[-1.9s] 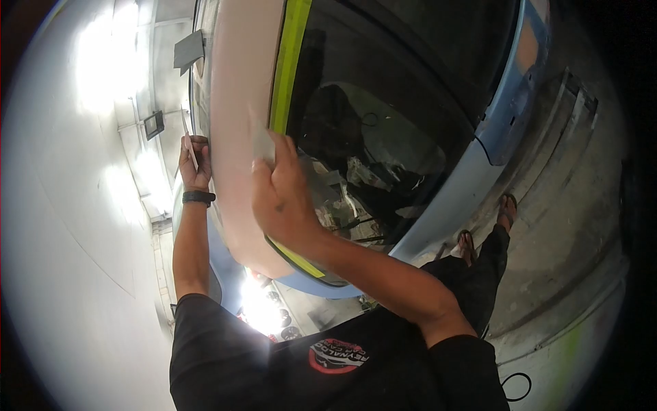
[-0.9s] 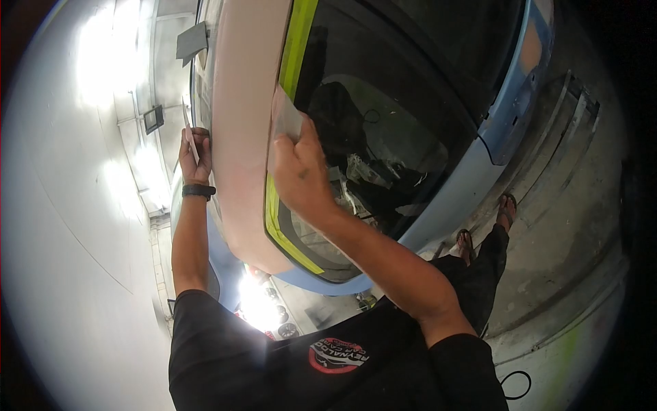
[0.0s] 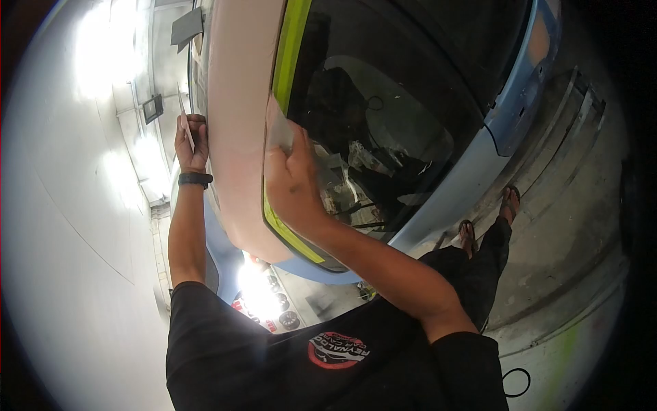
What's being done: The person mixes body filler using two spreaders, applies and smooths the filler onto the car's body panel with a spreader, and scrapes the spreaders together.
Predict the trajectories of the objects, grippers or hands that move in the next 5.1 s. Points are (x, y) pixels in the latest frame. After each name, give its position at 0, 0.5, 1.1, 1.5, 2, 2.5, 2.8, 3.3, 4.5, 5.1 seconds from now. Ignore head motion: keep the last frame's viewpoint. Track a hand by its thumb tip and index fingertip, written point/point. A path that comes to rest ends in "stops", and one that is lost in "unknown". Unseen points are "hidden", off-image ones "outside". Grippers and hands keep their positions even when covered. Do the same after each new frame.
metal filler spreader: (277, 132) (283, 133) (251, 173) (296, 171) (287, 169) (272, 157) (275, 175) (279, 172) (274, 191) (276, 195)
right hand: (275, 146)/(276, 121) (284, 152)/(283, 126) (255, 188)/(252, 152) (300, 180)/(290, 159) (290, 174)/(283, 155) (265, 169)/(267, 149) (272, 189)/(269, 166) (277, 176)/(275, 157) (272, 199)/(271, 178) (273, 206)/(275, 182)

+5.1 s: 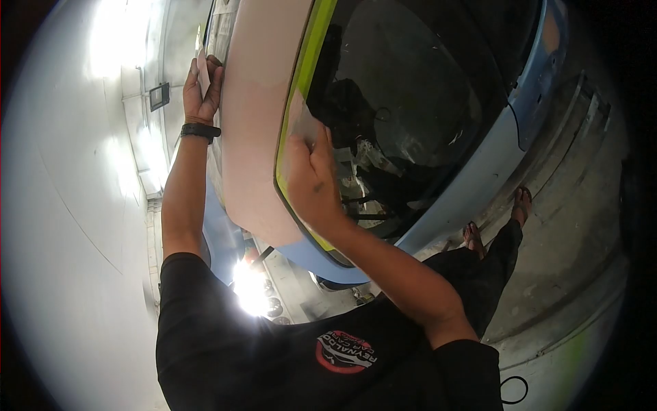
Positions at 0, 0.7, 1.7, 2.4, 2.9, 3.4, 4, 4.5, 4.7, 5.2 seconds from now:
metal filler spreader: (201, 66) (201, 68) (229, 223) (224, 238) (208, 202) (184, 144) (199, 141) stops
metal filler spreader: (301, 128) (281, 133) (248, 263) (240, 303) (275, 244) (334, 147) (307, 130) (301, 133) (300, 134) (292, 132)
left hand: (192, 63)/(208, 55) (191, 64)/(206, 57) (213, 229)/(220, 205) (199, 229)/(217, 210) (188, 200)/(198, 184) (174, 140)/(181, 139) (191, 137)/(198, 131) stops
right hand: (296, 138)/(299, 116) (269, 142)/(279, 115) (283, 287)/(238, 265) (261, 332)/(241, 318) (304, 278)/(277, 252) (333, 168)/(333, 139) (299, 153)/(295, 157) (298, 154)/(297, 159) (297, 153)/(295, 158) (285, 152)/(281, 147)

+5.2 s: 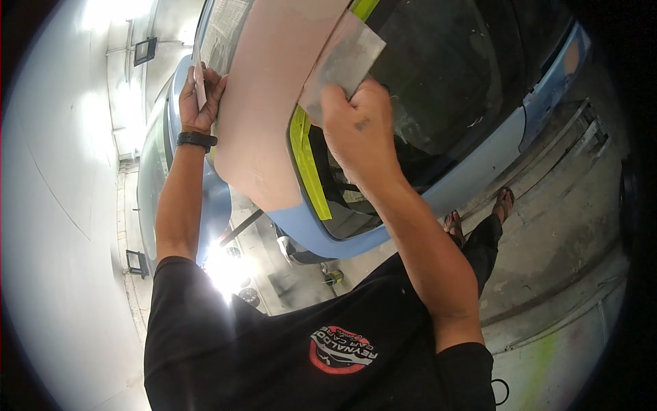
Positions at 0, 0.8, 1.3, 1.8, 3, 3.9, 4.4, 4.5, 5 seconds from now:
metal filler spreader: (199, 79) (199, 80) (200, 81) (201, 80) (201, 79) (201, 81) (206, 68) (202, 68) (280, 221)
metal filler spreader: (342, 68) (336, 84) (346, 97) (329, 94) (317, 93) (327, 118) (419, 183) (453, 199) (310, 285)
left hand: (188, 72)/(200, 68) (187, 72)/(198, 67) (187, 72)/(198, 68) (188, 72)/(200, 68) (187, 72)/(199, 68) (187, 72)/(199, 68) (190, 69)/(209, 57) (185, 70)/(201, 58) (267, 222)/(278, 205)
right hand: (331, 89)/(320, 84) (325, 108)/(317, 102) (335, 120)/(325, 122) (315, 117)/(312, 107) (301, 114)/(300, 106) (320, 137)/(313, 141) (423, 202)/(423, 200) (453, 227)/(455, 212) (321, 311)/(308, 284)

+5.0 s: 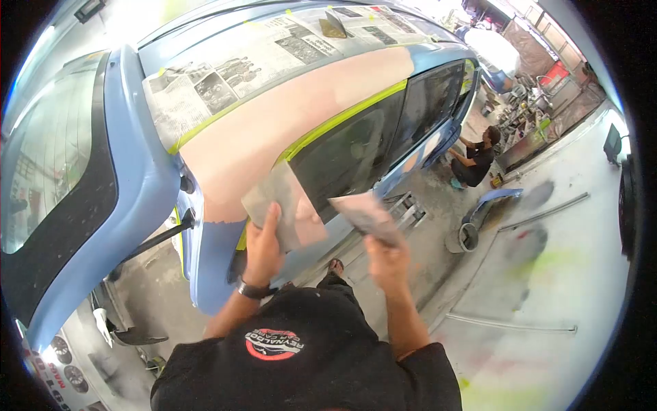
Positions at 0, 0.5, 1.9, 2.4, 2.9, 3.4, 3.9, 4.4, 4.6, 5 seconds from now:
metal filler spreader: (284, 208) (258, 231) (311, 217) (315, 216) (302, 215) (295, 227) (258, 197) (249, 195) (219, 204) (221, 218)
metal filler spreader: (366, 217) (357, 230) (345, 176) (342, 175) (322, 174) (333, 172) (335, 186) (319, 211) (313, 188) (383, 99)
left hand: (273, 207)/(278, 197) (240, 233)/(254, 225) (295, 216)/(305, 208) (302, 217)/(308, 210) (291, 213)/(295, 204) (284, 229)/(290, 220) (242, 202)/(249, 190) (247, 214)/(244, 207) (200, 215)/(205, 202) (206, 223)/(204, 214)
right hand: (367, 239)/(365, 217) (363, 245)/(354, 223) (363, 191)/(352, 180) (358, 181)/(333, 183) (373, 155)/(339, 151) (352, 170)/(342, 164) (346, 202)/(325, 185) (331, 236)/(301, 225) (351, 200)/(323, 184) (402, 110)/(384, 92)

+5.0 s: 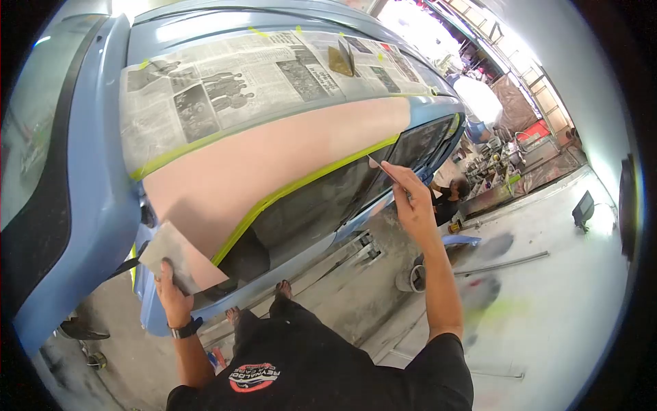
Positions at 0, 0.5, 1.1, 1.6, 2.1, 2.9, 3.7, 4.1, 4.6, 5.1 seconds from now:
metal filler spreader: (182, 260) (168, 271) (163, 276) (157, 283) (160, 282) (173, 268) (173, 272) (177, 265) (177, 268) (238, 264)
metal filler spreader: (384, 171) (394, 113) (392, 107) (391, 102) (388, 103) (382, 113) (359, 115) (363, 107) (380, 107) (370, 112)
left hand: (166, 265)/(164, 250) (148, 272)/(161, 257) (144, 271)/(160, 266) (140, 278)/(154, 273) (143, 279)/(159, 271) (154, 269)/(170, 261) (149, 272)/(167, 261) (158, 267)/(173, 255) (153, 269)/(159, 255) (219, 266)/(222, 250)
right hand: (400, 187)/(387, 164) (412, 129)/(395, 110) (406, 120)/(390, 103) (408, 113)/(393, 99) (402, 117)/(387, 100) (400, 126)/(380, 106) (372, 128)/(358, 108) (379, 117)/(371, 105) (396, 116)/(383, 102) (383, 119)/(372, 109)

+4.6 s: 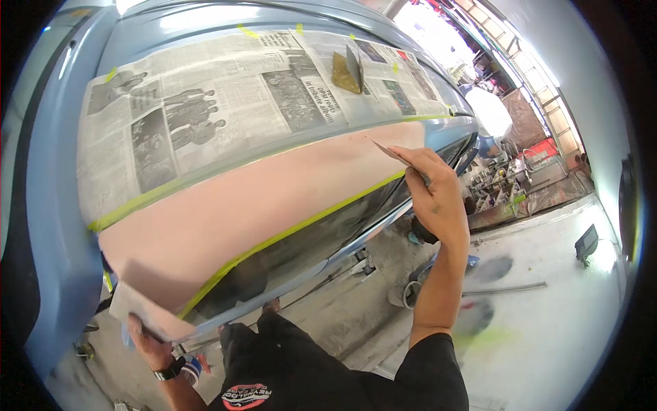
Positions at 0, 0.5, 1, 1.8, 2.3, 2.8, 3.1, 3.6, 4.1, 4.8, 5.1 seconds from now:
metal filler spreader: (149, 313) (204, 336) (208, 337) (223, 320) (192, 281) (195, 324) (174, 325) (133, 311) (150, 324) stops
metal filler spreader: (392, 155) (378, 152) (371, 148) (333, 285) (262, 350) (281, 343) (282, 338) (352, 194) (357, 164) (360, 147) (360, 156)
left hand: (125, 317)/(131, 298) (184, 338)/(187, 319) (187, 337)/(190, 319) (197, 306)/(217, 298) (162, 287)/(178, 273) (167, 325)/(188, 285) (167, 329)/(190, 323) (136, 321)/(122, 305) (149, 331)/(129, 320) (133, 329)/(130, 318) (145, 332)/(134, 323)
right hand: (412, 169)/(397, 148) (393, 164)/(380, 147) (389, 159)/(377, 143) (358, 293)/(317, 279) (281, 365)/(248, 362) (288, 358)/(251, 359) (297, 352)/(258, 335) (368, 214)/(351, 184) (382, 183)/(356, 158) (380, 166)/(359, 141) (379, 175)/(357, 151)

